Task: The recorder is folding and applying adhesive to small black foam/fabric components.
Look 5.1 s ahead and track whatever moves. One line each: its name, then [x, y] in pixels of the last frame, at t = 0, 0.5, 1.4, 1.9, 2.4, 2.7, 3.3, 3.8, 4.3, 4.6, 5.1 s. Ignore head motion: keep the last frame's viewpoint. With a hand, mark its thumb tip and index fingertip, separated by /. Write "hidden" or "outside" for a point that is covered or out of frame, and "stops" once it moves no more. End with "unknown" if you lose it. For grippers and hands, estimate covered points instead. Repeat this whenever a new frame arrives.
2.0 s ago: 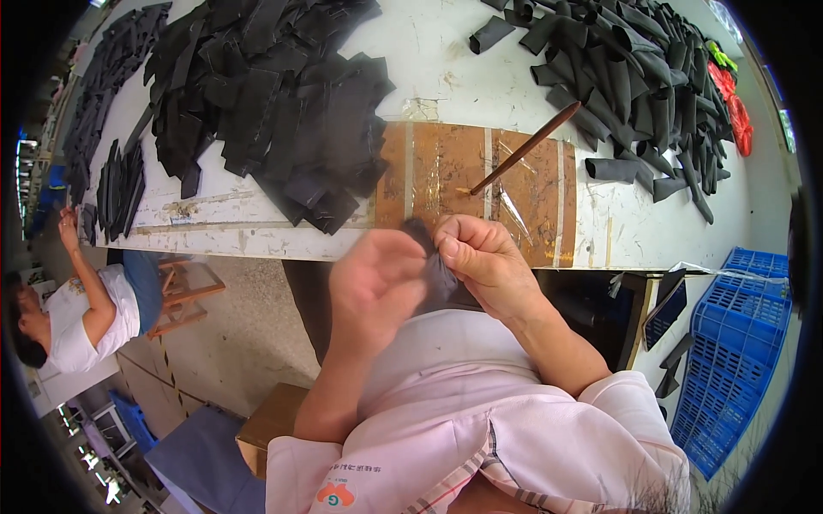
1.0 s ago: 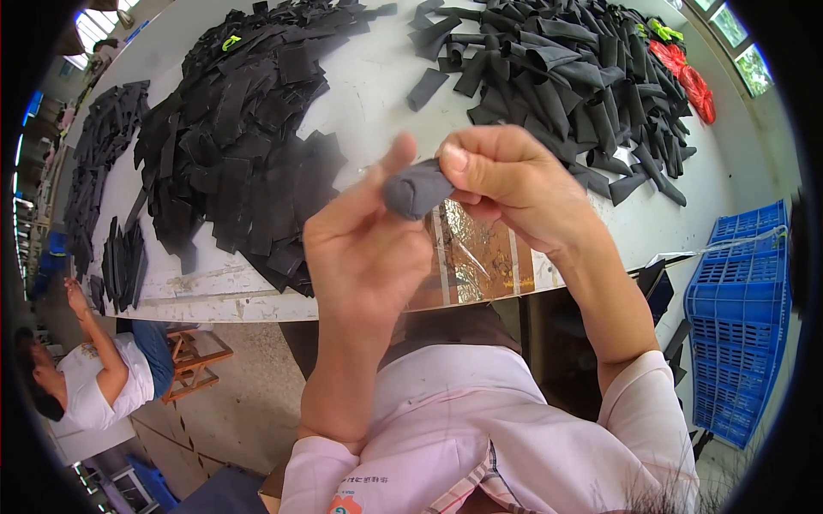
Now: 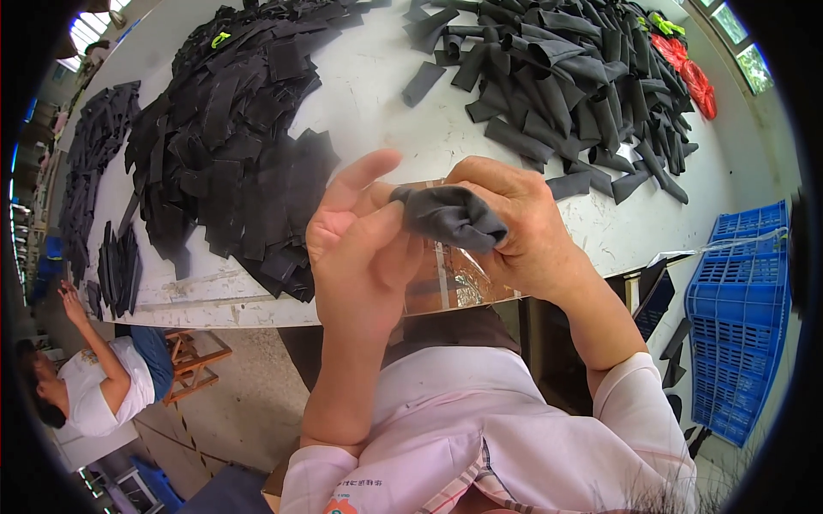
black fabric sleeve: [450, 216] [402, 208] [409, 213] [432, 220] [396, 234] [568, 64] [375, 44] stops
black fabric sleeve: hidden hidden hidden hidden hidden hidden hidden [357, 282] [371, 307] [357, 301] [332, 292]
left hand: [392, 210]/[393, 153] [378, 211]/[384, 172] [422, 220]/[419, 201] [434, 212]/[434, 192] [335, 220]/[353, 203] [344, 219]/[329, 201] [290, 221]/[287, 219] [343, 297]/[348, 291] [335, 317]/[344, 313] [361, 326]/[360, 320] [350, 329]/[335, 295]
right hand: [438, 263]/[438, 202] [442, 247]/[457, 225] [437, 245]/[448, 225] [431, 243]/[438, 226] [429, 258]/[457, 240] [500, 132]/[481, 153] [397, 305]/[400, 292] [369, 302]/[372, 290] [409, 309]/[394, 289] [372, 357]/[376, 311] [365, 316]/[366, 312]

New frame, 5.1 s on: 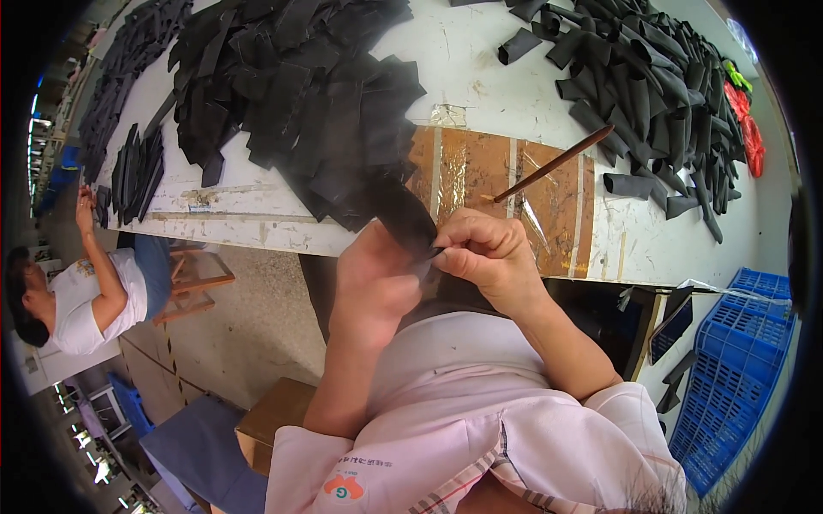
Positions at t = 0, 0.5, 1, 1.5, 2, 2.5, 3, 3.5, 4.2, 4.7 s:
black fabric sleeve: [405, 221] [436, 248] [498, 255] [522, 190] [478, 151] [515, 171] [518, 163] [497, 168] [577, 169] [622, 172]
left hand: [419, 267]/[409, 226] [426, 281]/[414, 240] [516, 250]/[518, 224] [608, 141]/[617, 128] [486, 121]/[529, 90] [546, 164]/[555, 138] [587, 177]/[582, 151] [540, 114]/[557, 110] [349, 120]/[334, 118] [406, 234]/[408, 199]
right hand: [436, 256]/[436, 252] [458, 235]/[458, 255] [529, 241]/[546, 235] [615, 132]/[609, 168] [552, 114]/[542, 157] [571, 139]/[553, 158] [533, 193]/[540, 176] [535, 191]/[539, 175] [606, 179]/[566, 202] [450, 227]/[450, 206]

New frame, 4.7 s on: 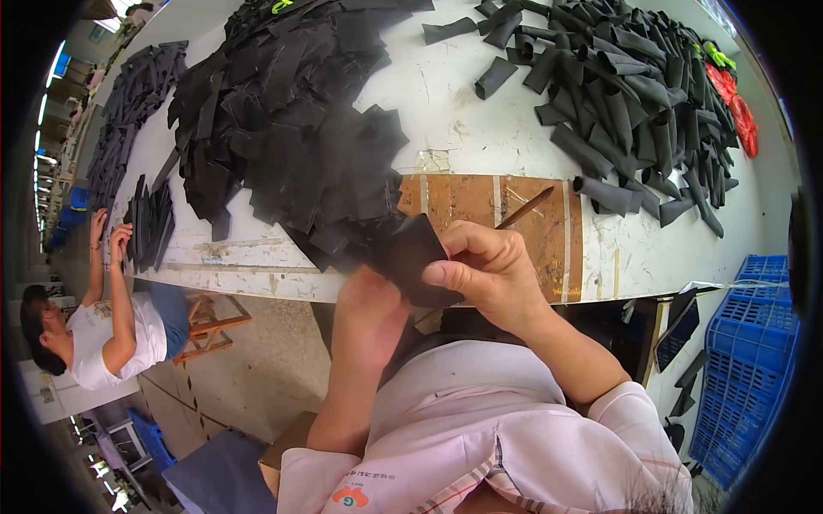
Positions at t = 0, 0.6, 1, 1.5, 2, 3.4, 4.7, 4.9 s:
black fabric sleeve: [414, 260] [419, 301] [391, 250] [428, 218] [482, 283] [501, 216] [507, 203] [517, 213]
left hand: [394, 285]/[394, 254] [398, 298]/[400, 290] [423, 277]/[415, 269] [437, 264]/[428, 243] [452, 330]/[461, 286] [470, 208]/[486, 180] [529, 210]/[527, 196] [519, 205]/[534, 189]
right hand: [430, 278]/[431, 257] [441, 286]/[436, 266] [446, 273]/[442, 264] [478, 261]/[459, 243] [493, 243]/[475, 223] [509, 186]/[508, 216] [497, 257]/[514, 233] [500, 251]/[513, 222]

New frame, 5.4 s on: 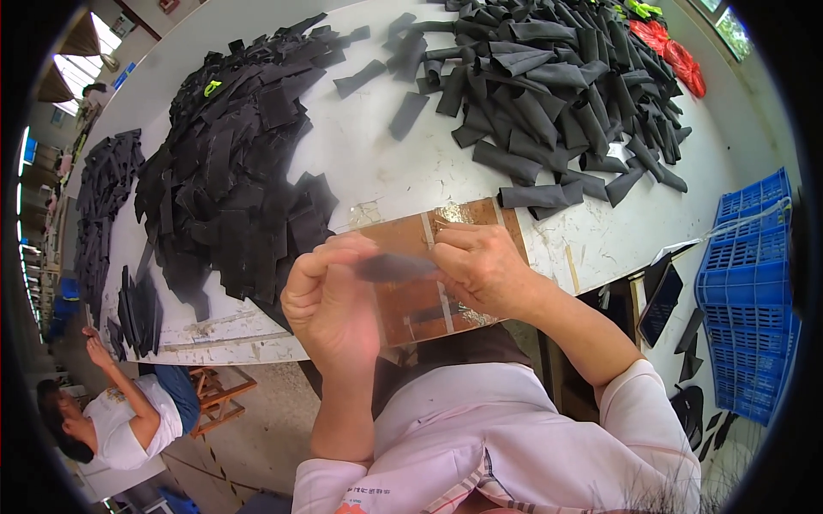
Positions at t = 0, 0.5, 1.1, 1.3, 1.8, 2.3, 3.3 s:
left hand: [341, 274]/[357, 258] [332, 266]/[338, 259] [354, 283]/[356, 276] [355, 282]/[357, 275] [348, 283]/[349, 274] [345, 291]/[349, 285] [316, 294]/[310, 294]
right hand: [429, 279]/[447, 269] [553, 181]/[583, 168] [647, 294]/[671, 306] [648, 292]/[679, 301] [493, 232]/[518, 177] [548, 157]/[541, 142] [440, 346]/[437, 325]

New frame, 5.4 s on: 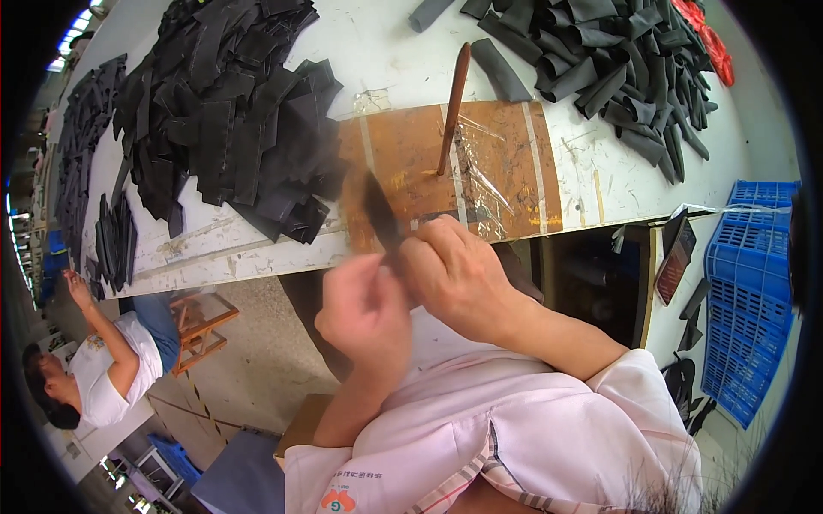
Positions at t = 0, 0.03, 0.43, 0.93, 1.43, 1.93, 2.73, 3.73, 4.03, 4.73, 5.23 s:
black fabric sleeve: [382, 216] [376, 214] [404, 228] [425, 240] [457, 291] [432, 134] [433, 117] outside hidden hidden hidden
left hand: [384, 265]/[375, 258] [384, 260]/[372, 251] [387, 254]/[377, 232] [423, 266]/[407, 237] [373, 132]/[409, 110] [404, 130]/[426, 109] [428, 119]/[428, 101] [264, 139]/[248, 129] [246, 173]/[239, 172] [323, 253]/[317, 239] [345, 255]/[348, 247]
right hand: [416, 274]/[418, 260] [418, 264]/[419, 250] [412, 253]/[416, 263] [450, 237]/[454, 243] [535, 83]/[528, 164] [447, 104]/[431, 133] [457, 149]/[454, 124] outside/[537, 31] [479, 183]/[468, 199] [365, 233]/[374, 223] [394, 252]/[396, 243]

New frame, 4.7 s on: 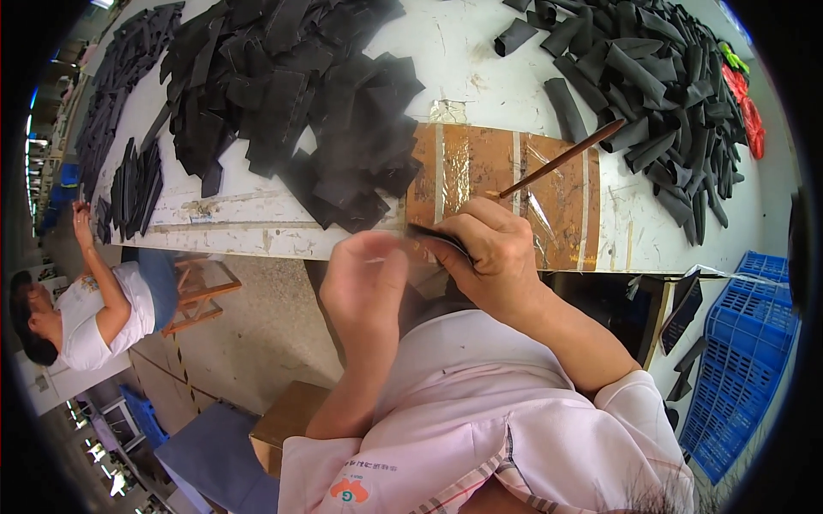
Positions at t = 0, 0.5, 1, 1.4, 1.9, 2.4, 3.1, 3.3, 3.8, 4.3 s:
black fabric sleeve: [438, 240] [433, 241] [420, 219] [452, 229] [503, 267] [511, 231] [536, 139] [527, 187] [531, 150] [543, 167]
left hand: [391, 252]/[384, 236] [407, 257]/[411, 251] [428, 254]/[421, 246] [447, 272]/[436, 243] [481, 290]/[486, 247] [493, 251]/[504, 232] [502, 109]/[561, 79] [498, 154]/[532, 134] [512, 150]/[529, 129] [532, 166]/[534, 140]
right hand: [433, 240]/[447, 233] [454, 264]/[459, 256] [452, 262]/[451, 251] [466, 266]/[473, 269] [512, 248]/[509, 261] [529, 251]/[536, 255] [577, 123]/[572, 168] [544, 163]/[544, 198] [550, 142]/[540, 173] [533, 152]/[528, 179]

